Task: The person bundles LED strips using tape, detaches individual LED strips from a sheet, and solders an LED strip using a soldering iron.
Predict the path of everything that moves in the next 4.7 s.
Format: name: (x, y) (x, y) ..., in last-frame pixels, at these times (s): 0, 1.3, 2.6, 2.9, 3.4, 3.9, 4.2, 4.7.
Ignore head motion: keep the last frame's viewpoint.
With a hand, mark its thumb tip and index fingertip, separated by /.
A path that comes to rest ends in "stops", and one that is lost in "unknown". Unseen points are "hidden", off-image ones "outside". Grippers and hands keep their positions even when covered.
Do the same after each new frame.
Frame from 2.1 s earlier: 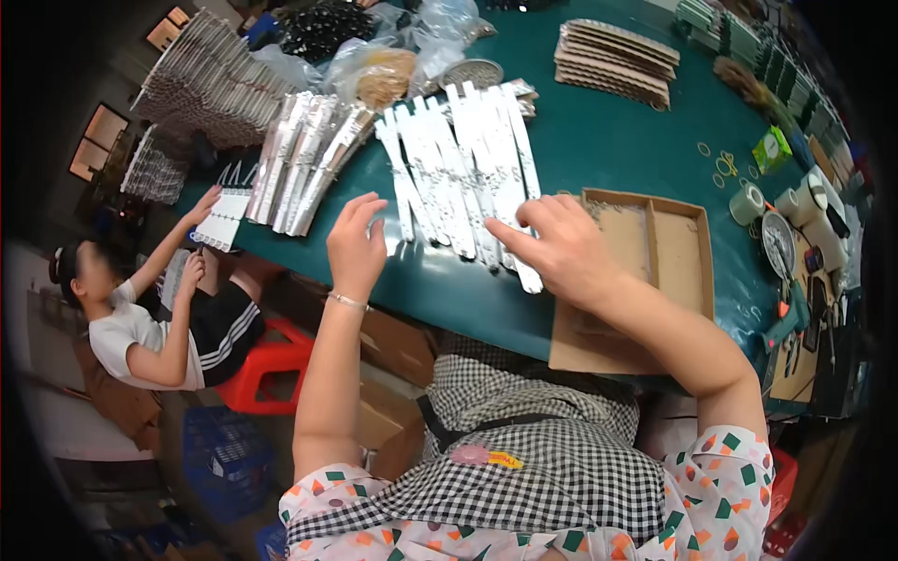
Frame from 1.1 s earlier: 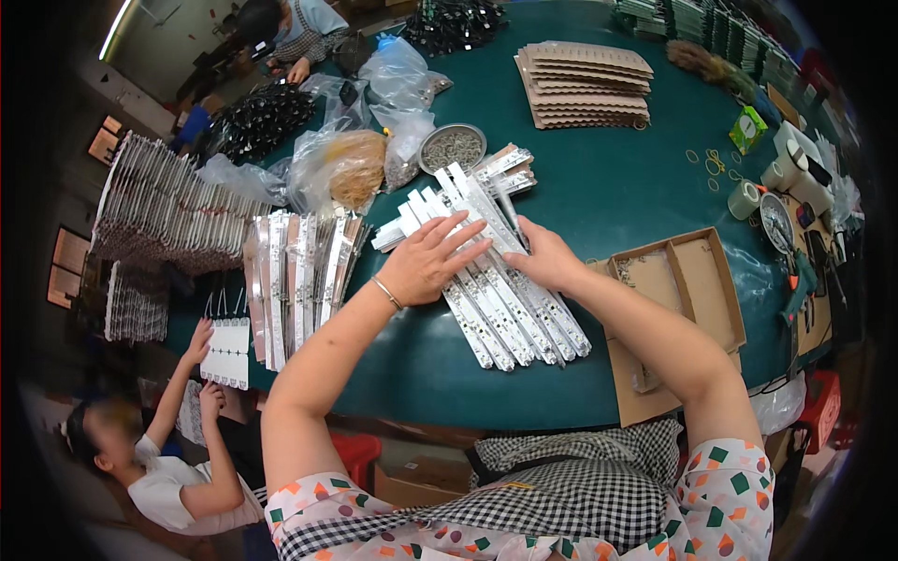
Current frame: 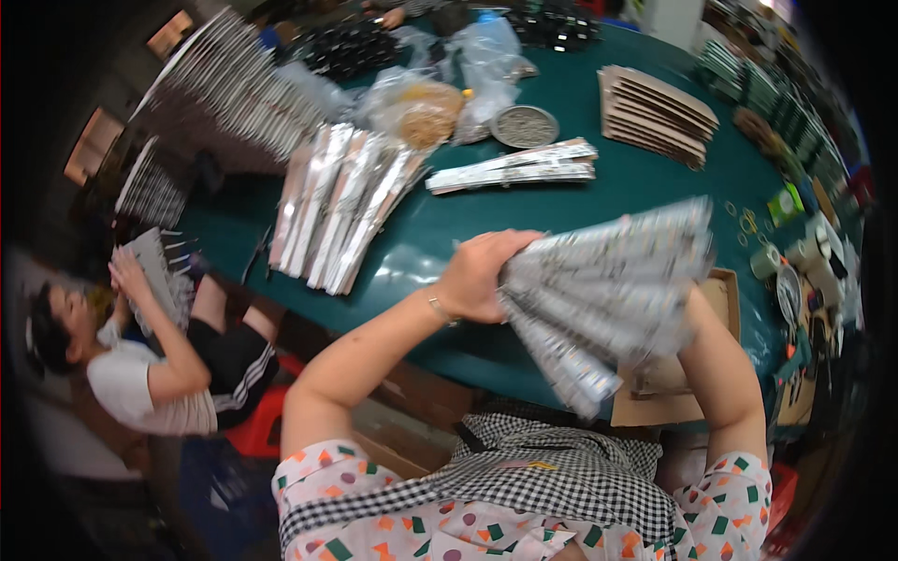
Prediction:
bundle of LED strips: (589, 288) (509, 232) (536, 225) (527, 224) (578, 223) (573, 250) (573, 232) (558, 267)
left hand: (530, 302)/(542, 236) (543, 308)/(529, 270) (547, 314)/(539, 267) (555, 327)/(544, 270) (549, 361)/(511, 253) (556, 358)/(557, 319) (556, 335)/(563, 317) (542, 351)/(519, 254)
right hand: (607, 229)/(567, 253) (515, 355)/(550, 236) (502, 317)/(552, 250) (500, 324)/(540, 254) (513, 304)/(523, 273) (519, 342)/(528, 300) (523, 333)/(537, 284) (534, 338)/(531, 306)

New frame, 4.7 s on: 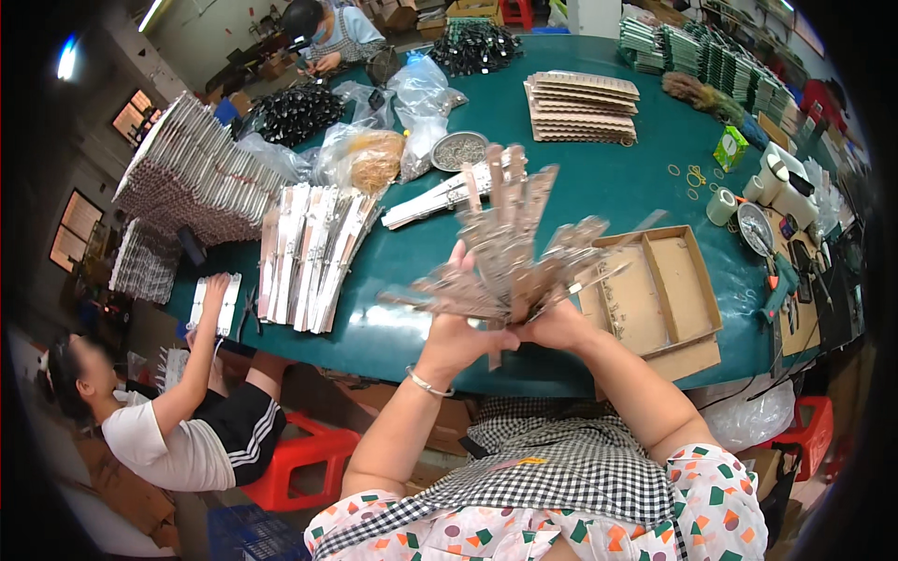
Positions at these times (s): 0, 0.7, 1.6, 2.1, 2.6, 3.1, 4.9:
bundle of LED strips: (508, 259) (475, 268) (463, 281) (471, 280) (457, 264) (461, 265) (585, 222)
left hand: (512, 340)/(474, 257) (516, 322)/(491, 277) (515, 312)/(480, 271) (523, 318)/(493, 267) (528, 310)/(499, 276) (499, 328)/(467, 250) (564, 338)/(561, 297)
right hand: (505, 331)/(498, 304) (492, 353)/(485, 289) (498, 342)/(484, 271) (498, 342)/(479, 289) (491, 345)/(477, 276) (495, 336)/(484, 286) (528, 314)/(535, 279)

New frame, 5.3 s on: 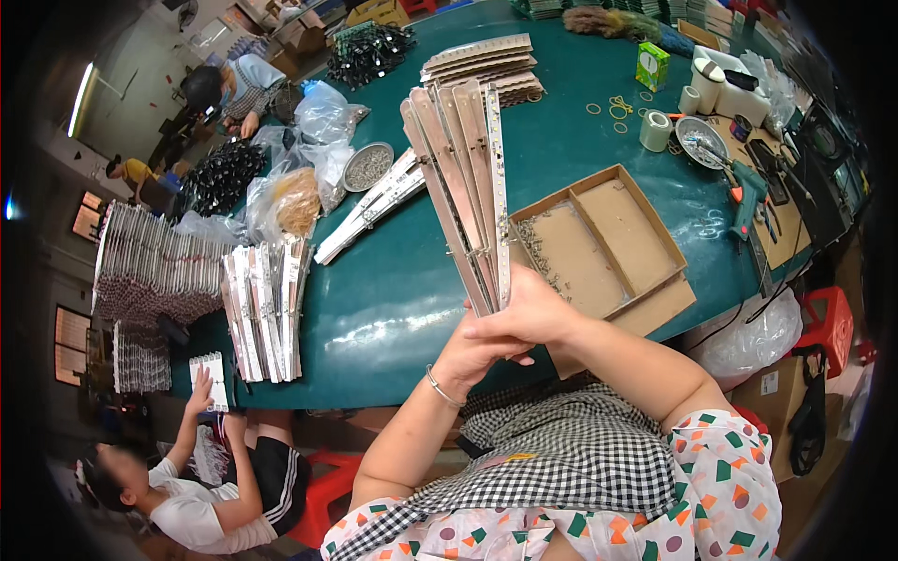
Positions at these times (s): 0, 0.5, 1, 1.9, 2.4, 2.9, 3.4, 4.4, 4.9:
bundle of LED strips: (467, 210) (497, 224) (472, 219) (492, 206) (504, 243) (486, 221) (443, 205) (544, 294) (565, 341)
roll of clear tape: (655, 130) (655, 130) (615, 169) (446, 315) (452, 293) (403, 310) (412, 303) (430, 303) (455, 295)
left hand: (530, 338)/(524, 312) (547, 337)/(545, 322) (538, 347)/(535, 334) (427, 279)/(415, 269) (431, 294)/(409, 259) (422, 300)/(406, 279) (421, 295)/(411, 283) (445, 365)/(449, 329) (460, 352)/(468, 331)
right hand: (466, 325)/(466, 275) (495, 305)/(484, 275) (649, 134)/(636, 119) (448, 289)/(447, 277) (425, 248)/(431, 238) (403, 307)/(414, 266) (406, 335)/(405, 265) (526, 208)/(471, 265) (505, 304)/(467, 268)

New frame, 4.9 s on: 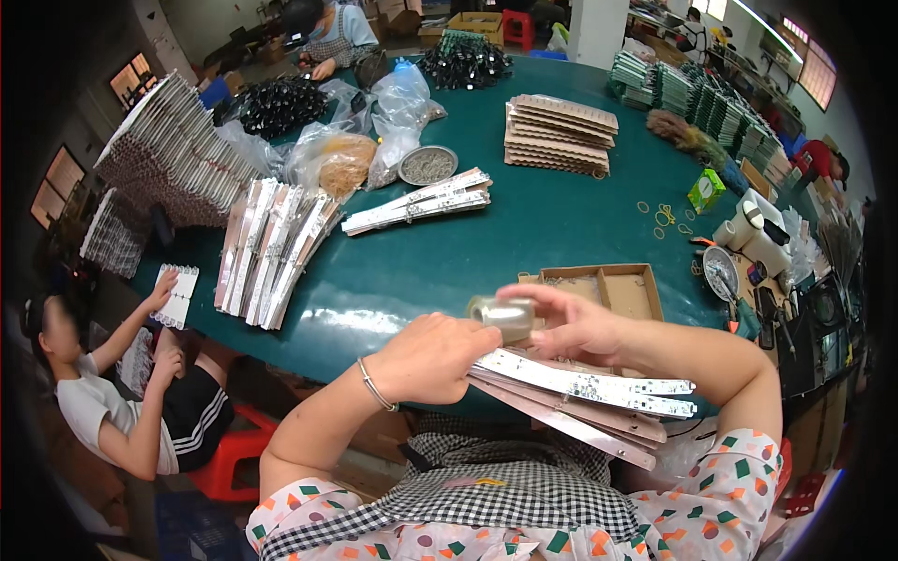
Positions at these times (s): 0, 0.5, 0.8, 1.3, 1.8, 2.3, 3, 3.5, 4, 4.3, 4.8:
bundle of LED strips: (561, 393) (589, 360) (589, 271) (554, 216) (562, 283) (471, 247) (469, 254) (455, 269) (400, 300) (389, 298) (389, 298)
roll of clear tape: (501, 317) (535, 257) (519, 289) (516, 317) (530, 354) (490, 330) (498, 346) (519, 313) (506, 352) (498, 355) (499, 345)
left hand: (463, 370)/(479, 353) (492, 336)/(510, 316) (485, 293)/(481, 266) (475, 326)/(471, 281) (461, 385)/(502, 374) (499, 356)/(471, 294) (489, 356)/(467, 308) (480, 358)/(460, 323) (367, 362)/(356, 305) (456, 356)/(455, 326) (465, 322)/(463, 321)
right hand: (530, 342)/(500, 298) (537, 270)/(532, 227) (528, 321)/(524, 258) (493, 338)/(533, 305) (508, 374)/(479, 316) (474, 363)/(490, 309) (476, 352)/(481, 323) (509, 311)/(511, 307) (501, 384)/(502, 312) (491, 392)/(497, 310) (490, 374)/(499, 309)

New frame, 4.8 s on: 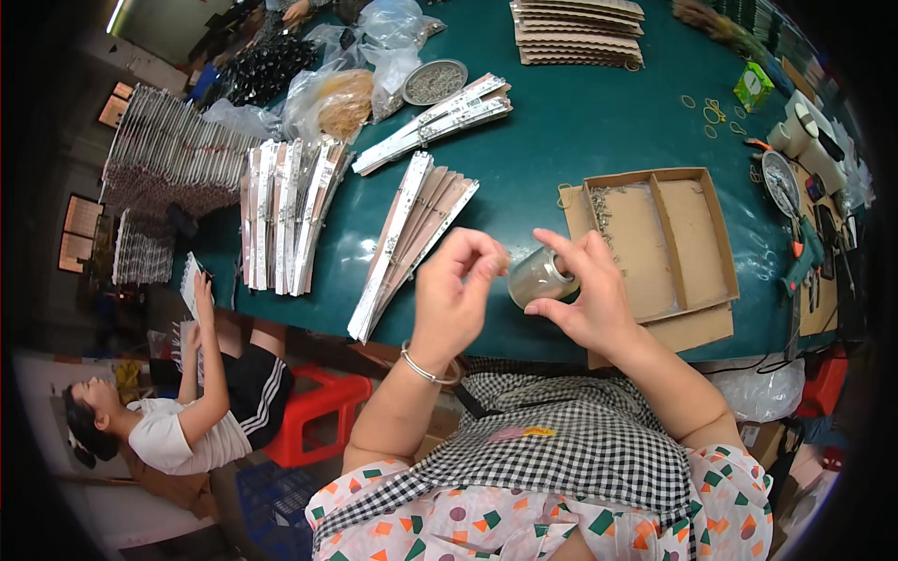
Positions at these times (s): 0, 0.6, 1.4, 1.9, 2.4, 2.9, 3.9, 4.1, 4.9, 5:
bundle of LED strips: (407, 241) (407, 241) (407, 241) (433, 213) (470, 226) (532, 273) (519, 267) (530, 204) (599, 266) (618, 276)
roll of clear tape: (542, 279) (528, 285) (499, 259) (495, 252) (517, 254) (518, 187) (578, 248) (601, 290) (632, 299) (661, 255)
left hand: (498, 258)/(496, 257) (503, 270)/(502, 266) (402, 186)/(400, 179) (452, 263)/(398, 180) (466, 289)/(464, 208) (518, 286)/(514, 244) (530, 270)/(505, 226) (523, 247)/(478, 181) (557, 337)/(566, 249) (558, 341)/(566, 236)
right hand: (536, 313)/(537, 237) (521, 313)/(532, 234) (482, 242)/(489, 240) (475, 228)/(483, 228) (506, 244)/(492, 224) (519, 194)/(520, 163) (574, 263)/(571, 208) (589, 301)/(607, 245) (603, 300)/(606, 283) (601, 290)/(612, 281)

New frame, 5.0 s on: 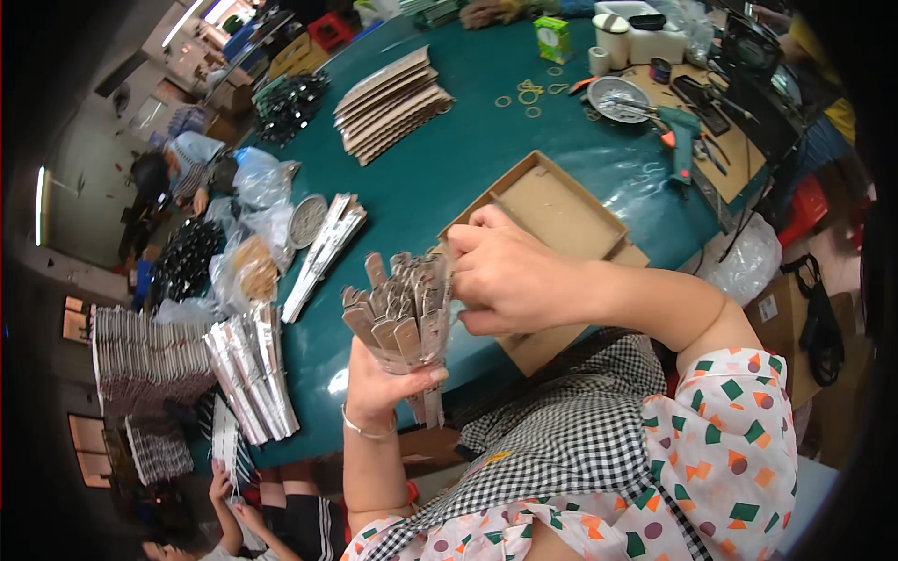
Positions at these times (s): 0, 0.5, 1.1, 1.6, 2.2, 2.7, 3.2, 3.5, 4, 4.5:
bundle of LED strips: (407, 320) (329, 353) (400, 294) (360, 278) (231, 388) (226, 393) stops
roll of clear tape: (505, 259) (538, 113) (538, 85) (538, 85) (538, 85) (538, 85) (538, 85) (538, 85) hidden hidden
divided cardboard tray: (539, 229) (539, 229) (539, 229) (539, 229) (530, 239) (515, 206) (490, 163) stops
left hand: (444, 376)/(417, 297) (341, 386)/(329, 320) (430, 296)/(383, 253) (435, 381)/(406, 342) (251, 419)/(247, 421) (226, 402)/(211, 399) (438, 285)/(429, 275) (441, 292)/(437, 284) (450, 296)/(448, 288) (452, 298)/(451, 292)
right hand: (471, 318)/(477, 306) (521, 113)/(528, 102) (399, 271)/(388, 234) (385, 219)/(374, 217) (571, 312)/(548, 279) (550, 261)/(553, 253) (424, 106)/(426, 95) (408, 90)/(406, 71) (416, 68)/(412, 64) (412, 80)/(408, 66)

